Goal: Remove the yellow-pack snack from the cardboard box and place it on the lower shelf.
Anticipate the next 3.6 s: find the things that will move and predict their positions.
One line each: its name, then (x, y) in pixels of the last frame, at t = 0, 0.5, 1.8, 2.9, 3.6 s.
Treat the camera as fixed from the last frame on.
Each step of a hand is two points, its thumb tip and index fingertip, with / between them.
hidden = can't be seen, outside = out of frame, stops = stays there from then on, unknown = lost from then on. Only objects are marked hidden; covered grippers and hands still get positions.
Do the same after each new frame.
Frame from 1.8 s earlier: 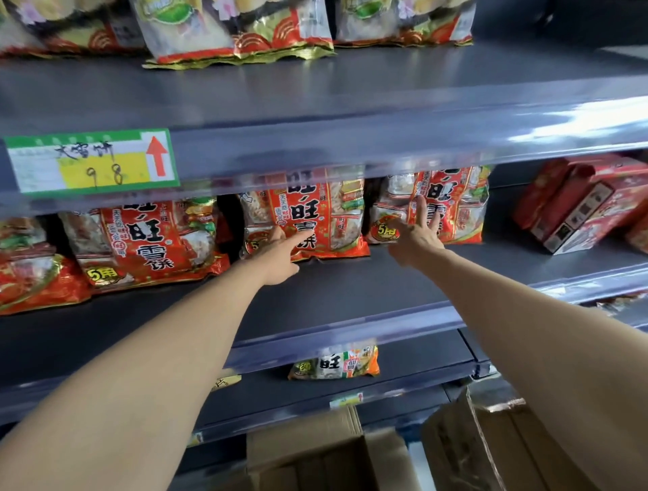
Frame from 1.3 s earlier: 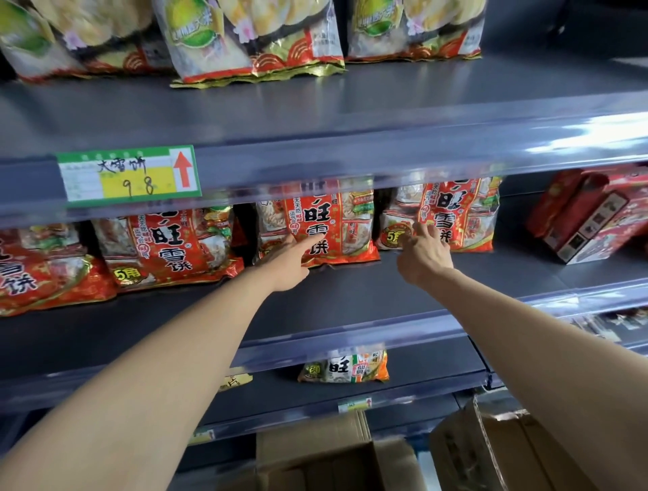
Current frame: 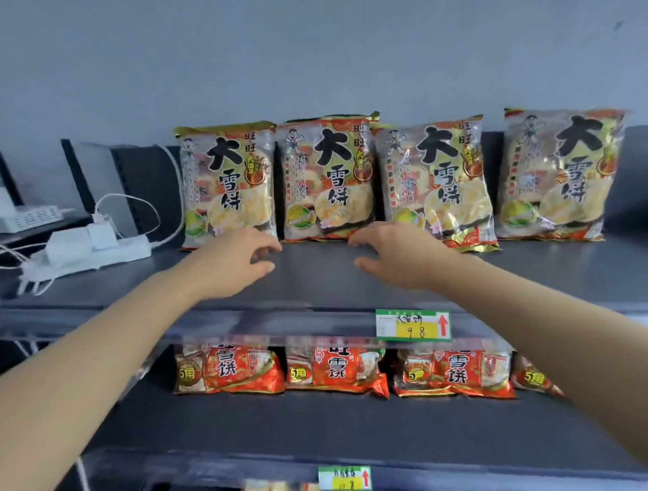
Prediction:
large white and gold rice cracker bag: (437, 184) (437, 184) (437, 174) (442, 167) (463, 183)
left hand: (274, 263)/(284, 247) (238, 246)/(253, 226) (353, 234)/(366, 217) (400, 234)/(408, 209) (502, 319)/(510, 295)
right hand: (353, 255)/(345, 234) (310, 235)/(305, 215) (448, 223)/(445, 224) (447, 214)/(439, 210) (494, 282)/(484, 273)

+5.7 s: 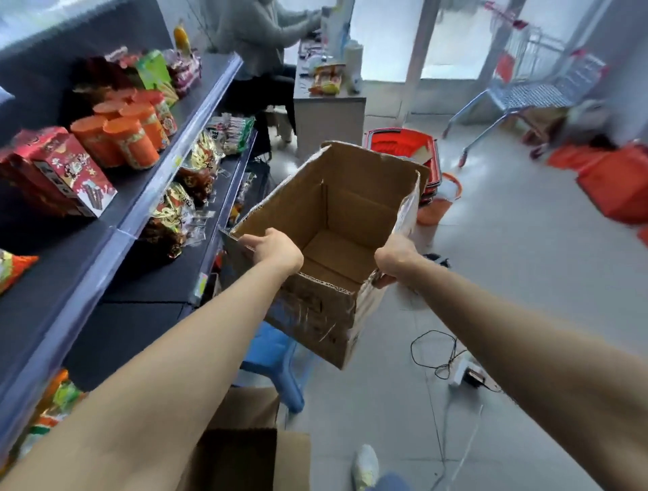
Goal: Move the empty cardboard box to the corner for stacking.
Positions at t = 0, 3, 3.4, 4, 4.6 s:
large worn taped cardboard box: (326, 253) outside outside outside outside
right hand: (379, 257)/(376, 259) outside outside outside outside

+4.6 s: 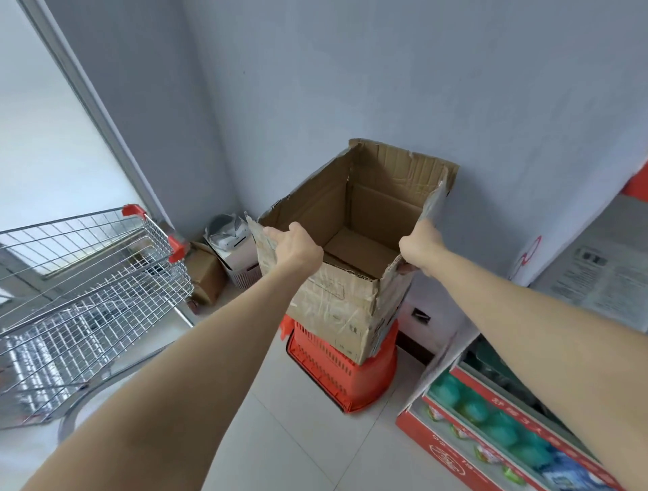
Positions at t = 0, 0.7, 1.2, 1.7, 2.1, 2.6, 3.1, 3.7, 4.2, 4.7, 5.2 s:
large worn taped cardboard box: (349, 253) (349, 251) (337, 262) (335, 228) (336, 233) (332, 240) (316, 265) hidden hidden hidden hidden
left hand: (307, 251)/(297, 235) (320, 242)/(288, 221) (306, 266)/(286, 231) (292, 221)/(289, 203) (290, 228)/(282, 215) (286, 234)/(276, 212) (179, 259)/(199, 233) unknown
right hand: (410, 243)/(418, 232) (396, 223)/(405, 219) (370, 282)/(380, 273) (358, 240)/(362, 231) (352, 237)/(372, 220) (343, 231)/(359, 225) (222, 248)/(239, 236) outside unknown

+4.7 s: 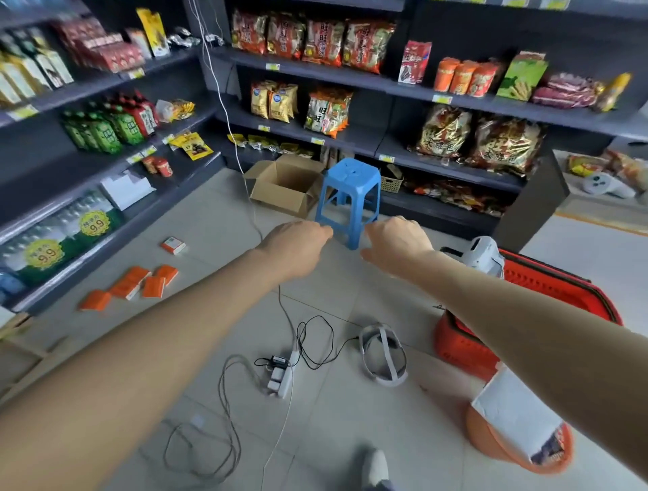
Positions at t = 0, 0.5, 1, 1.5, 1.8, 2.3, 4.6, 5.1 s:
small cardboard box with open flaps: (287, 185) (287, 185) (287, 185) (287, 185) (287, 185) (287, 185) (293, 95) (359, 80)
left hand: (314, 242)/(324, 236) (313, 154)/(319, 152) (310, 114)/(315, 114) (284, 87)/(285, 88) (283, 99)/(283, 101) (283, 158)/(283, 160) unknown
right hand: (363, 246)/(371, 236) (358, 147)/(357, 145) (332, 108)/(337, 108) (310, 88)/(311, 91) (304, 99)/(306, 102) (301, 154)/(306, 156) (318, 88)/(316, 82) (386, 79)/(383, 74)

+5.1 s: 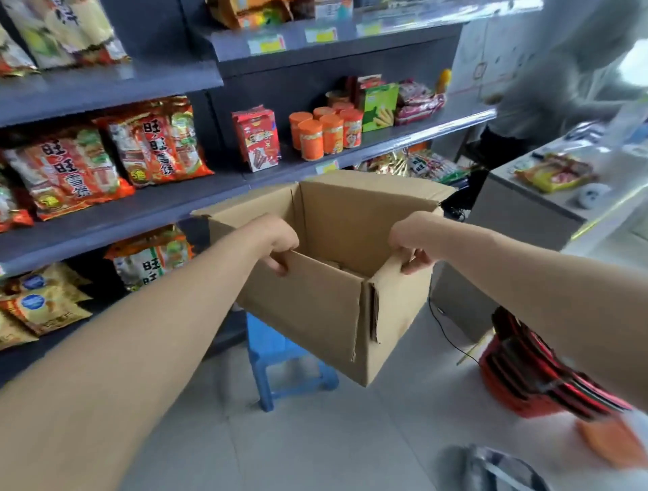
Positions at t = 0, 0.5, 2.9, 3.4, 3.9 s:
small cardboard box with open flaps: (329, 268) (478, 218) hidden hidden outside
right hand: (397, 246)/(395, 246) (583, 250)/(576, 254) unknown

